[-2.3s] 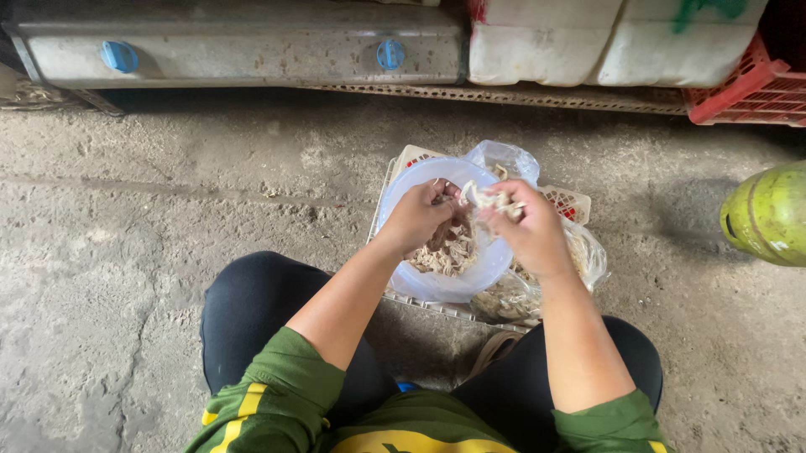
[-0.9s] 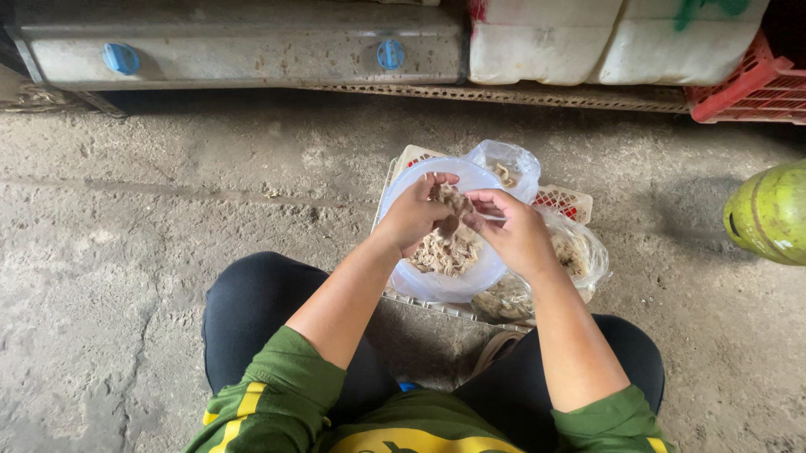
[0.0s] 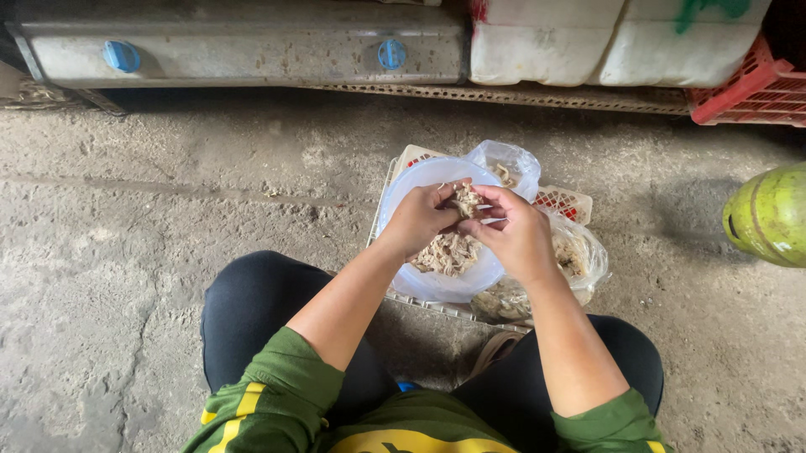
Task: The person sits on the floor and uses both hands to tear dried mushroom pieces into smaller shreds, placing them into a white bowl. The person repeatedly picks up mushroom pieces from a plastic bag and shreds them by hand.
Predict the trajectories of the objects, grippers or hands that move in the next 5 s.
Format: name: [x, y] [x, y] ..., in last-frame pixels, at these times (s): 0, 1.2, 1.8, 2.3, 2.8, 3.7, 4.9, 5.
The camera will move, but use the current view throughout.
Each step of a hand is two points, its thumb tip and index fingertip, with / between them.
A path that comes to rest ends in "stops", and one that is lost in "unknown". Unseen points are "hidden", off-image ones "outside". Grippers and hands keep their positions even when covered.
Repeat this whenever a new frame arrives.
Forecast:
pale fibrous mushroom piece: [466, 200] [467, 202] [477, 202] [469, 204] [476, 201] [482, 209] stops
left hand: [460, 214]/[473, 183] [462, 211]/[460, 194] [457, 214]/[455, 193] [466, 208]/[464, 197] [467, 202]/[470, 199] [464, 222]/[463, 207] [463, 212]/[462, 200] [474, 223]/[469, 204]
right hand: [465, 224]/[475, 192] [477, 211]/[479, 195] [492, 206]/[492, 201] [480, 217]/[480, 207] [483, 212]/[486, 199] [484, 219]/[487, 209] [510, 207]/[509, 198] [499, 212]/[504, 203]

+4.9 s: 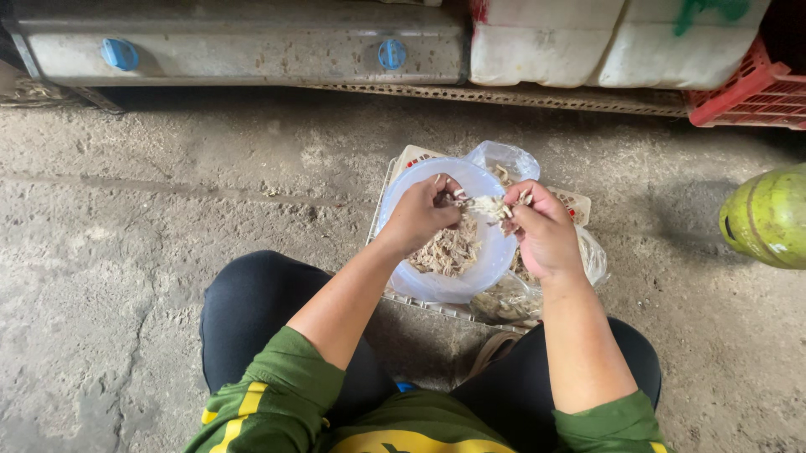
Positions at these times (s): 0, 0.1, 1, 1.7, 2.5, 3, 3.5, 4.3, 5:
pale fibrous mushroom piece: [486, 206] [482, 204] [470, 205] [459, 206] [458, 203] [461, 210] [465, 217] hidden hidden
left hand: [462, 212]/[461, 201] [473, 223]/[468, 204] [451, 213]/[451, 202] [446, 208]/[447, 198] [442, 200]/[448, 198] [446, 203]/[444, 203] [458, 223]/[457, 214] [425, 232]/[418, 228] [426, 208]/[433, 198]
right hand: [509, 207]/[508, 198] [497, 212]/[503, 203] [481, 210]/[482, 200] [488, 221]/[476, 199] [506, 203]/[507, 198] [506, 231]/[501, 221] [474, 230]/[476, 221] [514, 264]/[521, 255] [530, 271]/[523, 241]

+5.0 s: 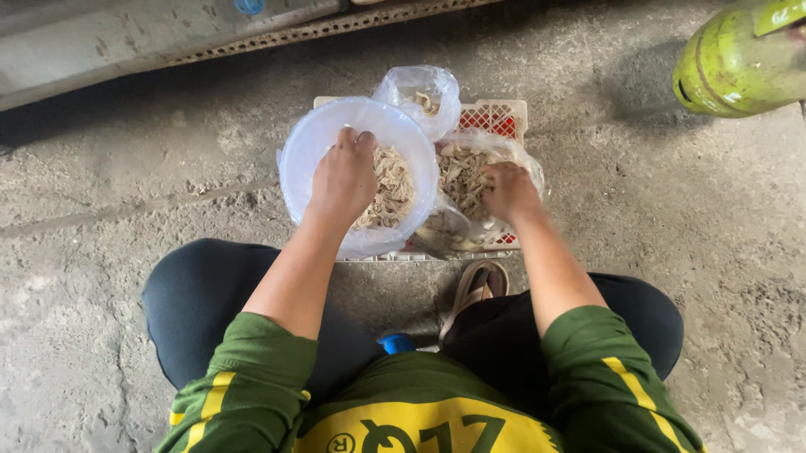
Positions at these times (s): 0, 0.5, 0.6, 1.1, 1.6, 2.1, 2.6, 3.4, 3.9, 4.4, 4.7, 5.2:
large cream mushroom chunk: hidden hidden hidden hidden [489, 143] [401, 151] [392, 157] [367, 151] [377, 154] [380, 156] [397, 163] [391, 162]
left hand: [361, 162]/[366, 148] [358, 181]/[352, 152] [358, 187]/[355, 163] [358, 190]/[351, 162] [389, 187]/[382, 162] [408, 165]/[399, 137] [411, 179]/[388, 149] [390, 167]/[378, 139] [394, 168]/[385, 143] [399, 176]/[388, 146] [410, 184]/[398, 153] [407, 181]/[396, 148]
right hand: [489, 193]/[476, 165] [438, 160]/[432, 152] [406, 162]/[417, 139] [404, 154]/[407, 147] [474, 164]/[476, 134] [417, 170]/[416, 138] [413, 165]/[409, 143] [423, 156]/[421, 145] [427, 158]/[426, 154] [427, 160]/[426, 154] [415, 178]/[418, 165] [426, 159]/[427, 156]

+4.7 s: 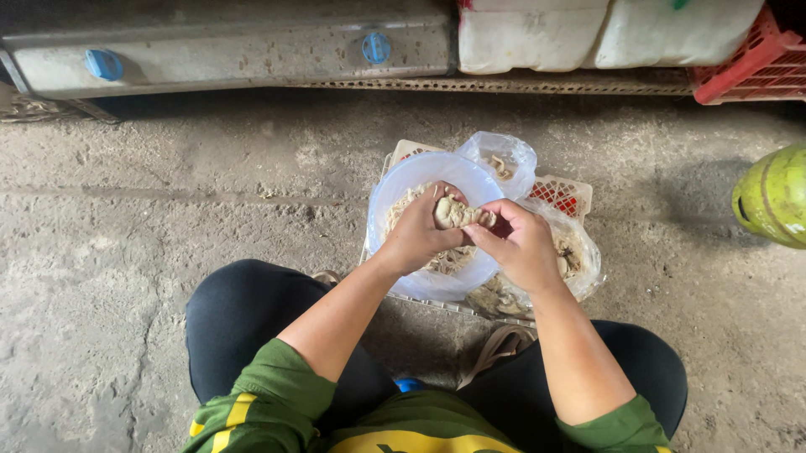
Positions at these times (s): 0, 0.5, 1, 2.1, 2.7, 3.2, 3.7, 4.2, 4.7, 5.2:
large cream mushroom chunk: [458, 214] [453, 212] [449, 205] [447, 204] [449, 206] [448, 200] [455, 202] stops
left hand: [466, 236]/[461, 205] [464, 233]/[462, 200] [463, 226]/[457, 195] [460, 223]/[456, 194] [463, 228]/[459, 194] [456, 222]/[457, 188] [451, 218]/[454, 189] [458, 213]/[455, 204] [460, 217]/[460, 204] [461, 211]/[462, 207]
right hand: [473, 231]/[478, 220] [487, 217]/[488, 214] [489, 210]/[490, 213] [495, 214]/[497, 207] [501, 200]/[500, 202] [495, 200]/[493, 197] [488, 207]/[484, 208] [481, 215]/[478, 211] [475, 218]/[478, 209] [472, 219]/[477, 209]

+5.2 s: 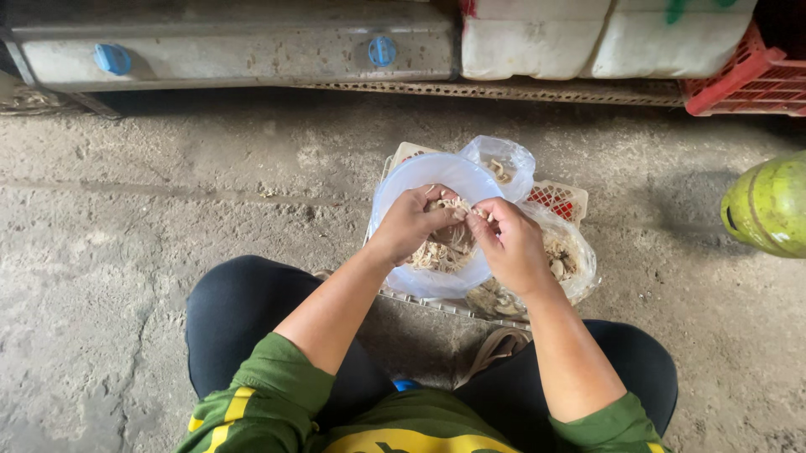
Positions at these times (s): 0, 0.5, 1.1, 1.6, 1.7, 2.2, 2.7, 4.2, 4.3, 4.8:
large cream mushroom chunk: [455, 206] [451, 203] [417, 200] [437, 207] [452, 208] [461, 209] [458, 211] [469, 206] [460, 211] [460, 210]
left hand: [460, 212]/[462, 208] [452, 205]/[451, 205] [401, 210]/[407, 189] [422, 224]/[426, 201] [437, 218]/[436, 200] [454, 221]/[456, 208] [459, 226]/[458, 211] [452, 216]/[457, 206] [452, 220]/[458, 216] [458, 218]/[459, 214]
right hand: [471, 220]/[476, 211] [462, 220]/[461, 205] [429, 206]/[441, 201] [453, 220]/[453, 215] [476, 214]/[472, 205] [481, 215]/[477, 199] [474, 222]/[476, 208] [478, 214]/[480, 213] [465, 227]/[473, 220] [469, 221]/[473, 222]

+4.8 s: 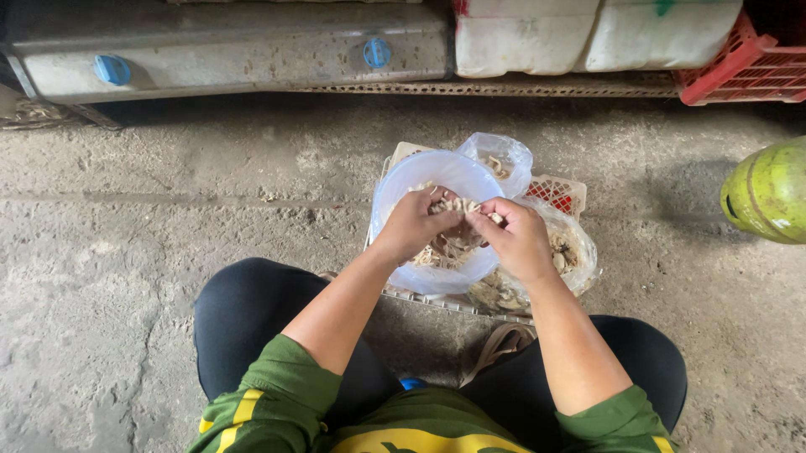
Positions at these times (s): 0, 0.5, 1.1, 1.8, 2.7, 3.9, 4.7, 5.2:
right hand: [470, 217]/[473, 218] [460, 226]/[466, 196] [474, 212]/[471, 212] [476, 218]/[475, 213] [477, 227]/[477, 222] [468, 225]/[479, 221] [472, 227]/[474, 210] [465, 221]/[471, 204]

